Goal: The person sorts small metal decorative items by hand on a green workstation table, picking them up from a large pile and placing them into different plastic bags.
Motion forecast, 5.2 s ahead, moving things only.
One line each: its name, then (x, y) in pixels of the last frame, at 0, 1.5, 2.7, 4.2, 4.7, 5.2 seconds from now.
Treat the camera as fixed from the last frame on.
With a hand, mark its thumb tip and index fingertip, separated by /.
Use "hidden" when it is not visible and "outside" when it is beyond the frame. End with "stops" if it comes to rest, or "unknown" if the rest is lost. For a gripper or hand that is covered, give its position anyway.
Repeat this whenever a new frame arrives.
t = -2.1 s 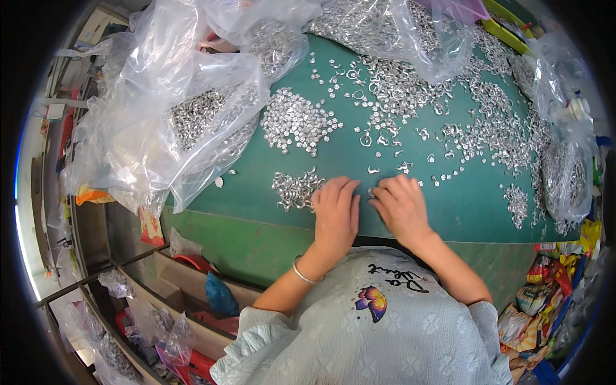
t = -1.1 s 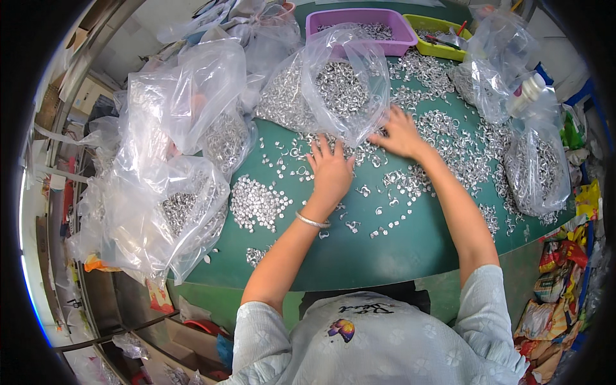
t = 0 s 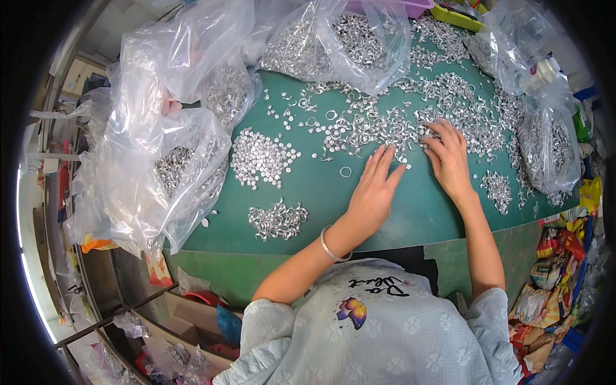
heap of mixed silver metal pieces: (380, 130) (383, 127) (388, 120) (370, 132) stops
small bunch of curved silver pieces: hidden hidden hidden hidden (448, 194) (464, 196)
left hand: (384, 190)/(400, 166) (355, 202)/(351, 180) (353, 158)/(357, 131) (363, 186)/(369, 171) (402, 201)/(410, 183) (435, 201)/(437, 191)
right hand: (429, 150)/(424, 138) (364, 185)/(356, 172) (377, 157)/(396, 127) (425, 194)/(427, 185) (439, 202)/(443, 194) (467, 200)/(475, 193)

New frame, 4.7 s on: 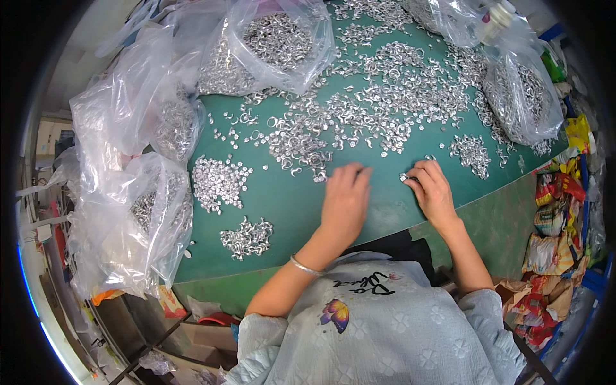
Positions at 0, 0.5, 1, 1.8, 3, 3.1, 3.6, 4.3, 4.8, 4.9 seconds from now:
small bunch of curved silver pieces: (416, 170) (434, 168) (462, 152) hidden hidden hidden hidden hidden hidden hidden
small bunch of silver hooks: hidden hidden hidden (368, 163) (379, 185) (378, 187) (376, 191) (278, 218) (270, 221) (267, 221)
small silver metal ornament: hidden hidden hidden hidden (369, 159) (369, 159) (369, 159) (373, 154) (371, 149) (391, 139)
left hand: (366, 190)/(369, 171) (403, 181)/(402, 170) (356, 171)/(357, 155) (339, 159)/(341, 144) (351, 182)/(353, 162) (350, 187)/(352, 166) (378, 207)/(375, 179) (288, 225)/(290, 211) (276, 232)/(278, 217) (275, 233)/(277, 218)
right hand: (408, 181)/(410, 172) (439, 172)/(445, 162) (454, 159)/(459, 153) (385, 162)/(384, 144) (389, 186)/(388, 180) (385, 191)/(383, 184) (382, 191)/(381, 180) (376, 154)/(375, 145) (373, 155)/(372, 147) (393, 141)/(388, 127)

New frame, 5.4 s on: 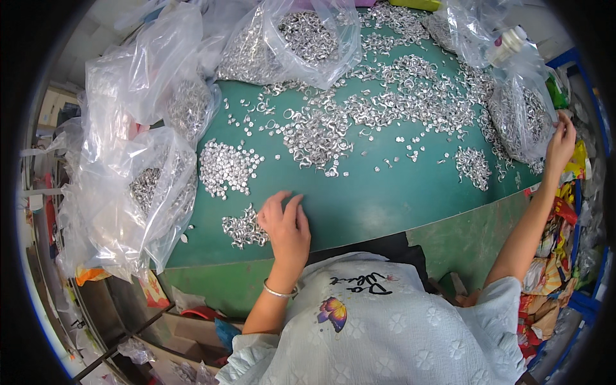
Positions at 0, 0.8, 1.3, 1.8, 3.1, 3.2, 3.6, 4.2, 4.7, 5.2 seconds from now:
heap of mixed silver metal pieces: (321, 130) (321, 130) (321, 130) (321, 130) (321, 130) (335, 121) (329, 114) (334, 108) (330, 111) (324, 120)
left hand: (298, 210)/(298, 197) (336, 185)/(333, 171) (329, 189)/(328, 173) (329, 187)/(324, 170) (407, 166)/(415, 146) (408, 167)/(418, 147) (358, 127)/(369, 112) (356, 148)/(357, 122) (338, 143)/(340, 122) (356, 156)/(363, 137)
right hand: (559, 118)/(560, 110) (393, 171)/(394, 166) (447, 176)/(445, 170) (458, 169)/(460, 165) (448, 134)/(460, 118) (444, 125)/(458, 111) (382, 103)/(397, 88) (387, 106)/(400, 91) (349, 122)/(360, 100) (377, 178)/(369, 159)

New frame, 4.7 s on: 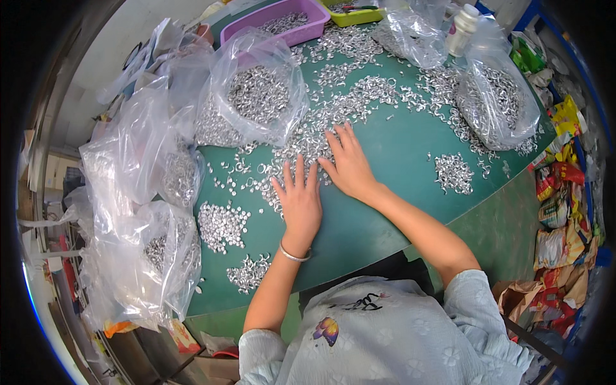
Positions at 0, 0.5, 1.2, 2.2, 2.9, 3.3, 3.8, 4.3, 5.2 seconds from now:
heap of mixed silver metal pieces: (308, 149) (301, 162) (298, 167) stops
small bunch of silver hooks: hidden hidden hidden hidden hidden (326, 243) (327, 243) (326, 245) (278, 259)
left hand: (315, 183)/(312, 163) (333, 194)/(335, 174) (300, 202)/(302, 189) (329, 222)/(329, 215) (342, 245)/(336, 231) (336, 255)/(315, 233) (326, 252)/(318, 241) (330, 252)/(327, 246) (303, 258)/(297, 246)
right hand: (320, 161)/(327, 137) (357, 209)/(344, 194) (370, 178)/(364, 169) (354, 197)/(351, 186) (347, 220)/(347, 211) (348, 235)/(347, 225) (345, 238)/(341, 230) (342, 248)/(332, 234) (331, 222)/(332, 218)

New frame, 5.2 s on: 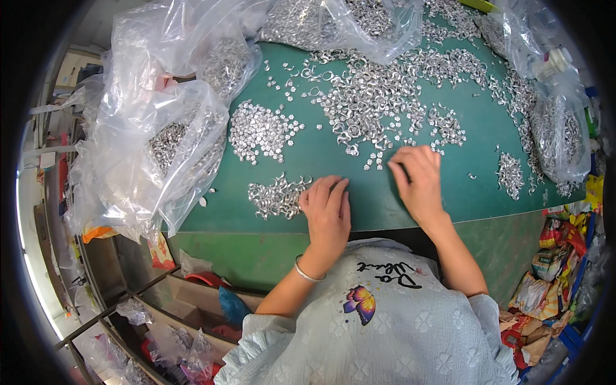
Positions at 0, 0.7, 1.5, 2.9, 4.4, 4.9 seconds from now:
small silver metal piece: hidden hidden hidden hidden (364, 22) (397, 13)
left hand: (344, 195)/(345, 180) (342, 196)/(333, 179) (324, 191)/(328, 183) (388, 200)/(393, 182) (334, 195)/(334, 182) (336, 196)/(335, 182)
right hand: (391, 167)/(395, 164) (411, 143)/(413, 137) (404, 164)/(412, 136) (441, 156)/(443, 147) (368, 23)/(364, 22) (400, 16)/(397, 11)

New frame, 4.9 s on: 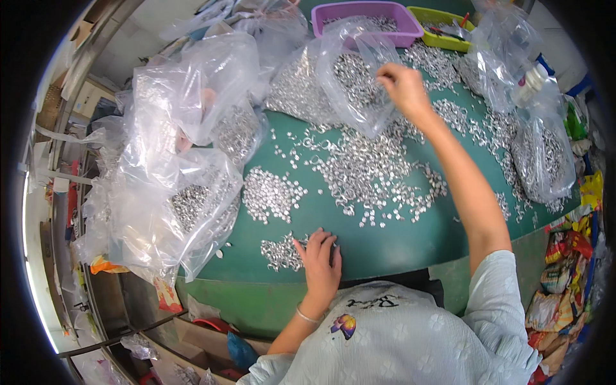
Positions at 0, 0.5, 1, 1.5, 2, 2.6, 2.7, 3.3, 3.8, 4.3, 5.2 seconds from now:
small silver metal piece: (378, 78) (364, 72) (364, 81) (539, 148) hidden hidden hidden hidden hidden hidden hidden
left hand: (335, 250)/(334, 238) (337, 247)/(337, 236) (337, 246)/(336, 235) (332, 246)/(332, 237) (341, 249)/(335, 236) (321, 251)/(319, 243) (333, 249)/(331, 238) (372, 213)/(373, 205) (367, 216)/(368, 206) (388, 231)/(387, 216) (386, 225)/(387, 211)
right hand: (381, 80)/(378, 75) (364, 69)/(361, 67) (364, 79)/(359, 73) (536, 147)/(536, 136) (427, 206)/(425, 189) (406, 230)/(402, 216) (419, 219)/(418, 209) (386, 207)/(387, 202) (388, 207)/(389, 203) (433, 202)/(431, 195) (428, 200)/(427, 194)

